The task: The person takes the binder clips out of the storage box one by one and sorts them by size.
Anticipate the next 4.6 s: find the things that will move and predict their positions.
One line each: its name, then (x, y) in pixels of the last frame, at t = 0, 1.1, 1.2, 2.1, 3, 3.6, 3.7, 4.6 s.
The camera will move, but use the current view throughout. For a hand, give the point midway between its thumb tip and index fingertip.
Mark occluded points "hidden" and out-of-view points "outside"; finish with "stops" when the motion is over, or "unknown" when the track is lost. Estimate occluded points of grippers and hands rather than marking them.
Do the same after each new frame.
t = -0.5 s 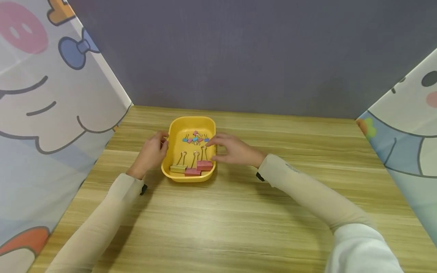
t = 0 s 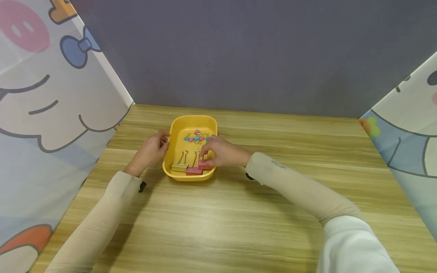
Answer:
large pink binder clip: (205, 165) (203, 164) (203, 164) (202, 157) (240, 138) (234, 141) stops
right hand: (201, 163) (203, 167) (203, 167) (203, 160) (240, 140) (235, 143) (234, 143) (231, 145)

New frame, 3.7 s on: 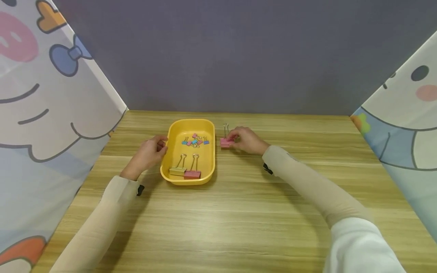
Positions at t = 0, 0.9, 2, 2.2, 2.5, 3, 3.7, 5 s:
right hand: (228, 144) (225, 146) (226, 141) (223, 141) (216, 147) (204, 159) (190, 172) (191, 179)

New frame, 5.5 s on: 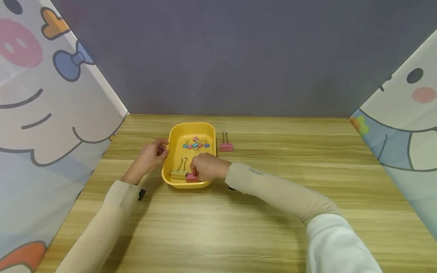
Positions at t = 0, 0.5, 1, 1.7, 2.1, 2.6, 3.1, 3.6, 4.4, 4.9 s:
large pink binder clip: (193, 178) (192, 171) (205, 157) (235, 142) (245, 141) (243, 146) stops
right hand: (194, 181) (194, 174) (208, 159) (238, 146) (248, 144) (247, 148) (244, 149) (243, 148) (236, 140) (220, 146)

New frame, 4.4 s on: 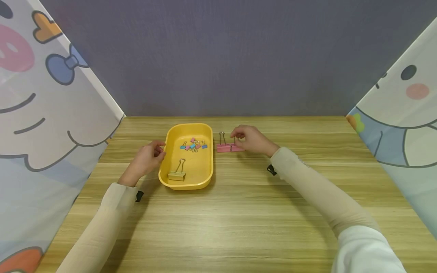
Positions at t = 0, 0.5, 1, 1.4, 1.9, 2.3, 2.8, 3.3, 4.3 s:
large yellow binder clip: (177, 176) (177, 176) (177, 176) (177, 176) (177, 176) (177, 176) (175, 177) (176, 176) (187, 159)
right hand: (233, 140) (217, 146) (201, 158) (188, 165) (179, 171) (177, 177) (177, 180) (178, 179) (191, 162)

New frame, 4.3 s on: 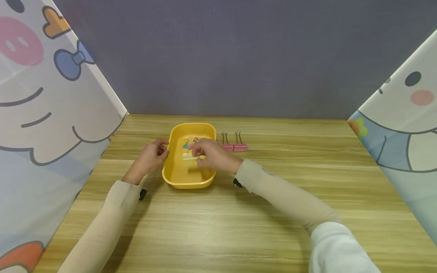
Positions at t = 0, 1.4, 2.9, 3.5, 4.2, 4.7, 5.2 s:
large yellow binder clip: (190, 157) (253, 142) (255, 147) stops
right hand: (195, 160) (257, 146) (259, 148) (259, 141) (236, 137) (215, 138) (204, 142)

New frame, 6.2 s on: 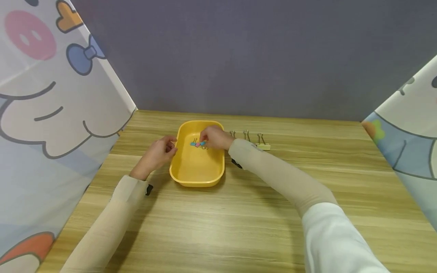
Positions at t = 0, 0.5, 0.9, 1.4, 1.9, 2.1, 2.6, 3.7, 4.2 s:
small blue binder clip: (203, 143) (202, 144) (202, 146) (204, 150) (206, 153) (206, 153) (206, 156) (198, 165) (200, 159)
right hand: (201, 145) (200, 146) (202, 147) (201, 149) (199, 151) (201, 151) (204, 155) (197, 167) (198, 160)

